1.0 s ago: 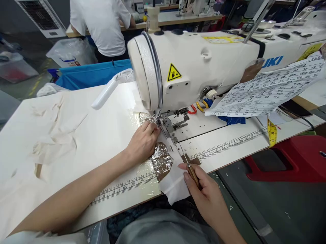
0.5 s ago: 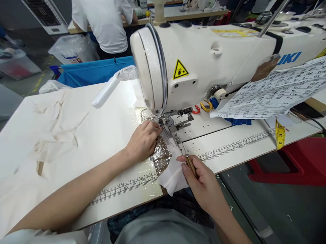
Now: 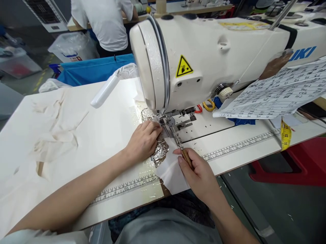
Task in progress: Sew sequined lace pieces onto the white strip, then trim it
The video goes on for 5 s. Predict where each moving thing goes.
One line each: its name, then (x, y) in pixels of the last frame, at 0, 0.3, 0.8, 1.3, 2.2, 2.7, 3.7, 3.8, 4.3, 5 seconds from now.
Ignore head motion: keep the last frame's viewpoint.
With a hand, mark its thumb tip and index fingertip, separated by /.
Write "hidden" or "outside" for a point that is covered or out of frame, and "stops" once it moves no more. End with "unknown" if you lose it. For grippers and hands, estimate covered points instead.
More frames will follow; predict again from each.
wooden-handled awl: (185, 155) (184, 153) (181, 154) (159, 172) (173, 140) (172, 139) (172, 137) (171, 136) (186, 168) (187, 174)
sheer white fabric piece: (172, 166) (172, 165) (166, 163) (157, 169) (162, 150) (162, 150) (163, 149) (162, 149) (167, 162) (174, 170)
left hand: (156, 135)/(164, 130) (158, 138)/(165, 134) (159, 136)/(163, 130) (160, 130)/(161, 131) (161, 125)/(161, 130) (161, 127)/(160, 128) (158, 126)/(156, 128) (157, 126)/(157, 129) (159, 135)/(166, 134) (160, 145)/(167, 134)
right hand: (180, 157)/(173, 155) (178, 154)/(172, 152) (176, 155)/(170, 151) (164, 176)/(152, 166) (176, 146)/(171, 139) (175, 145)/(171, 138) (176, 144)/(172, 137) (175, 143)/(172, 136) (187, 168)/(181, 162) (194, 180)/(185, 171)

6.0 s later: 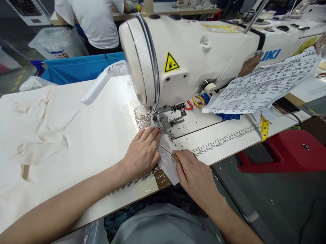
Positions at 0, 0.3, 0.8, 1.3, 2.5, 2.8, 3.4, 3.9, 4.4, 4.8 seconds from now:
wooden-handled awl: (174, 157) (172, 154) (166, 146) (169, 151) (189, 155) (188, 153) (169, 156) (160, 141) (179, 158) (199, 175)
sheer white fabric piece: (166, 155) (164, 150) (158, 143) (156, 140) (147, 123) (145, 119) (143, 114) (143, 113) (141, 108) (139, 104)
left hand: (159, 147)/(163, 133) (158, 145)/(163, 132) (153, 136)/(157, 126) (160, 143)/(161, 132) (160, 149)/(162, 135) (160, 147)/(161, 134) (155, 139)/(158, 129) (156, 139)/(158, 129) (152, 134)/(155, 126) (148, 128)/(153, 121)
right hand: (179, 159)/(173, 154) (176, 157)/(170, 152) (171, 150)/(166, 144) (173, 155)/(166, 150) (188, 158)/(182, 153) (186, 158)/(183, 149) (165, 153)/(159, 148) (160, 148)/(158, 143) (161, 144)/(158, 138) (197, 182)/(192, 168)

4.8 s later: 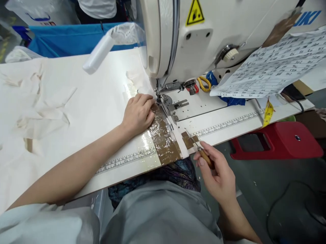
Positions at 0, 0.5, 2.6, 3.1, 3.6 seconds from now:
wooden-handled awl: (203, 153) (176, 162) hidden (180, 169) hidden
long white elastic strip: (181, 144) (179, 140) outside (181, 166) (164, 195)
left hand: (152, 109)/(157, 103) (147, 115)/(146, 107) outside (160, 192)/(164, 182) (152, 223)/(156, 209)
right hand: (199, 160)/(196, 147) (178, 165)/(170, 162) unknown

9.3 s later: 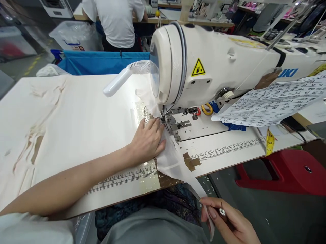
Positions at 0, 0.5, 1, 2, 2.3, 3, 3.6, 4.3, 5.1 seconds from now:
wooden-handled awl: (222, 211) (216, 205) (205, 188) (192, 171) (194, 189) (191, 189) (185, 170) (196, 194) (173, 137)
sheer white fabric piece: (173, 159) (171, 155) (171, 150) (174, 160) (172, 166) (170, 160) (170, 152) (171, 176) (161, 134)
left hand: (166, 139)/(164, 125) (167, 146)/(167, 134) (167, 146)/(167, 134) (159, 134)/(164, 130) (162, 140)/(164, 130) (164, 140)/(165, 129) (164, 142)/(166, 131) (160, 125)/(161, 127) (162, 126)/(163, 127)
right hand: (208, 207)/(199, 203) (203, 202)/(195, 200) (194, 188)/(186, 184) (182, 173)/(174, 168) (183, 185)/(176, 181) (185, 189)/(176, 181) (182, 171)/(172, 166) (187, 191)/(172, 179) (177, 143)/(173, 137)

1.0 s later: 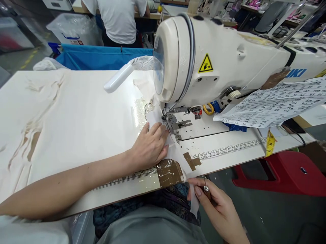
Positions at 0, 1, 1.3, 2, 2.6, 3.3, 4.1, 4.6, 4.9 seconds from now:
wooden-handled awl: (206, 188) (193, 171) (195, 189) (192, 189) (186, 169) (198, 195) (174, 136) stops
sheer white fabric piece: (172, 149) (175, 159) (173, 166) (171, 159) (171, 151) (172, 175) (162, 132) (163, 132) (165, 134)
left hand: (168, 144)/(168, 133) (160, 132)/(165, 128) (163, 139)/(165, 128) (165, 139)/(166, 128) (165, 141)/(167, 130) (161, 123)/(162, 126) (163, 125)/(164, 125) stops
right hand: (195, 188)/(187, 183) (183, 172)/(174, 167) (184, 185)/(177, 181) (186, 189)/(176, 180) (183, 171)/(173, 165) (190, 191)/(175, 179) (179, 142)/(174, 136) stops

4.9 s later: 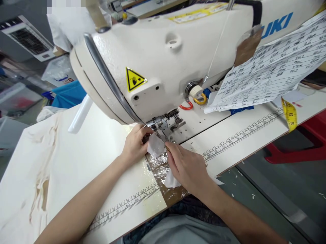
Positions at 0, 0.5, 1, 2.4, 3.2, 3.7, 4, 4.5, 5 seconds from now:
wooden-handled awl: (166, 143) (165, 142) (173, 153) (201, 188) (192, 175) (184, 164) (179, 160) (176, 156) (151, 173)
sheer white fabric piece: (156, 146) (156, 147) (157, 154) (185, 193) (179, 188) (173, 179) (170, 175) (167, 169) (155, 173)
left hand: (153, 135)/(152, 134) (152, 134)/(150, 137) (151, 139)/(156, 139) (150, 149)/(158, 138) (150, 144)/(159, 140) (150, 145)/(159, 140) (149, 143)/(157, 136) (152, 146)/(157, 138) (154, 140)/(156, 139)
right hand: (169, 151)/(165, 145) (169, 150)/(166, 143) (176, 159)/(172, 152) (192, 196)/(185, 189) (186, 179)/(179, 174) (178, 168)/(172, 166) (173, 163)/(168, 160) (171, 159)/(166, 156) (156, 180)/(143, 172)

